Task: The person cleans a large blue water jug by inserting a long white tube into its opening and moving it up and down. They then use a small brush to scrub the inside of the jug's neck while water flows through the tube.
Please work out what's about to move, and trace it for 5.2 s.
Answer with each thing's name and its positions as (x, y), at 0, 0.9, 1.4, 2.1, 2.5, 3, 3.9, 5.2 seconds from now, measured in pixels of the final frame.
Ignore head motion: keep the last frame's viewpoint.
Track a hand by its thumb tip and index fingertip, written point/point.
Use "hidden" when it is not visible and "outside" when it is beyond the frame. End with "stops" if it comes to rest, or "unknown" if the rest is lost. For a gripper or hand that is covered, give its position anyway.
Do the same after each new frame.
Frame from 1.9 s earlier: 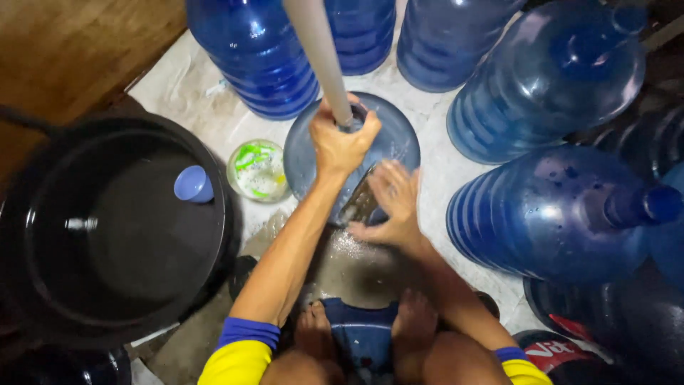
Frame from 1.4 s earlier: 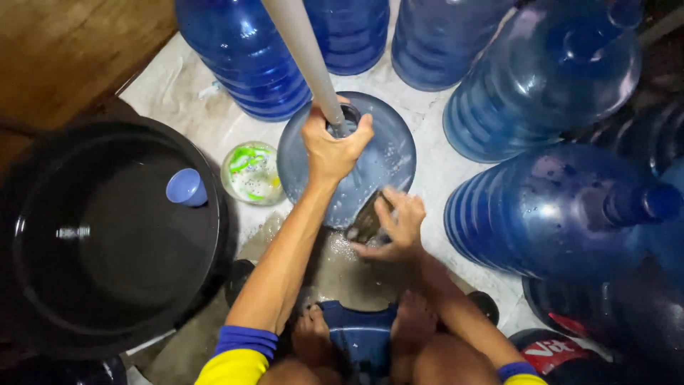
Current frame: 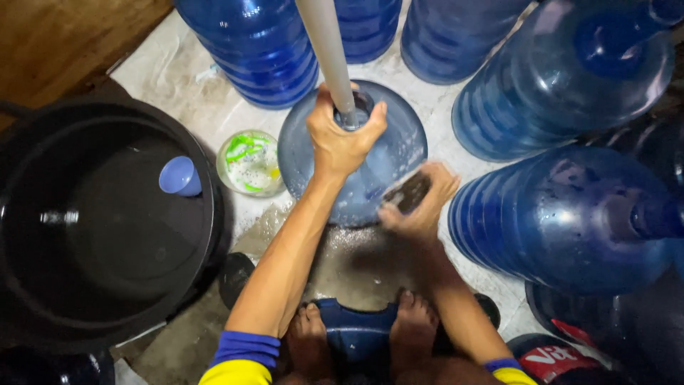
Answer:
large blue water jug: (355, 156) (354, 161) (354, 157) (348, 167) (346, 174) (332, 161) (337, 178) (333, 192)
long white tube: (327, 45) (325, 67) (315, 44) (301, 49) (295, 26) (291, 30) (297, 71) (304, 63)
small dark scrub brush: (407, 194) (392, 234) (395, 215) (423, 159) (385, 199) (403, 127) (385, 237) (407, 167)
left hand: (379, 111)/(354, 97) (377, 121)/(353, 96) (373, 122)/(360, 104) (370, 146)/(366, 118) (364, 123)/(348, 104) (351, 156)/(350, 130) (350, 148)/(342, 121) (351, 161)/(339, 138)
right hand: (376, 212)/(419, 173) (421, 205)/(442, 188) (398, 204)/(425, 184) (393, 171)/(422, 143) (369, 199)/(398, 155) (375, 161)/(399, 130) (403, 215)/(423, 203) (373, 196)/(396, 149)

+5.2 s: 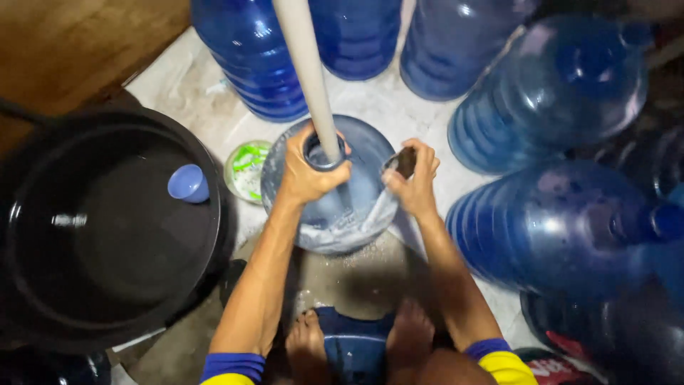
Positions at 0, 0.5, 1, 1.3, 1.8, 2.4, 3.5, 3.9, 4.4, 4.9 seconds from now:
large blue water jug: (331, 186) (330, 181) (330, 168) (335, 175) (334, 197) (336, 189) (328, 204) (327, 205) (327, 206) (325, 196)
long white tube: (307, 66) (307, 63) (297, 44) (298, 51) (313, 61) (322, 38) (331, 39) (328, 35) (331, 33) (335, 21)
small dark scrub brush: (401, 165) (390, 176) (361, 233) (381, 229) (385, 231) (395, 178) (391, 176) (390, 178) (388, 182) (391, 170)
left hand: (348, 157)/(337, 136) (349, 161)/(338, 140) (349, 154)/(336, 133) (350, 149)/(328, 129) (348, 174)/(341, 157) (349, 181)/(332, 138) (352, 165)/(330, 130) (353, 166)/(332, 128) stops
right hand: (368, 191)/(391, 148) (371, 211)/(384, 166) (362, 232)/(373, 223) (371, 240)/(402, 215) (384, 218)/(408, 184) (377, 199)/(398, 142) (369, 195)/(400, 137) (367, 196)/(401, 140) (371, 204)/(402, 145) (371, 205)/(403, 145)

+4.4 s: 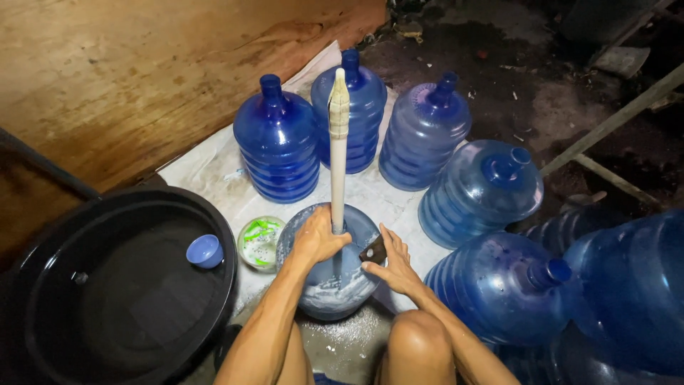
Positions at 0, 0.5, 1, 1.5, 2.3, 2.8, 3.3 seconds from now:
large blue water jug: (331, 265) (329, 259) (335, 251) (335, 251) (333, 254) stops
small dark scrub brush: (374, 251) (376, 243) (384, 218) (375, 214) (361, 206) (377, 215) (386, 233)
right hand: (362, 268)/(383, 225) (362, 269)/(384, 226) (371, 235)/(390, 210) (364, 232)/(375, 204) (353, 216)/(361, 197) (368, 226)/(377, 206) (376, 246)/(386, 222)

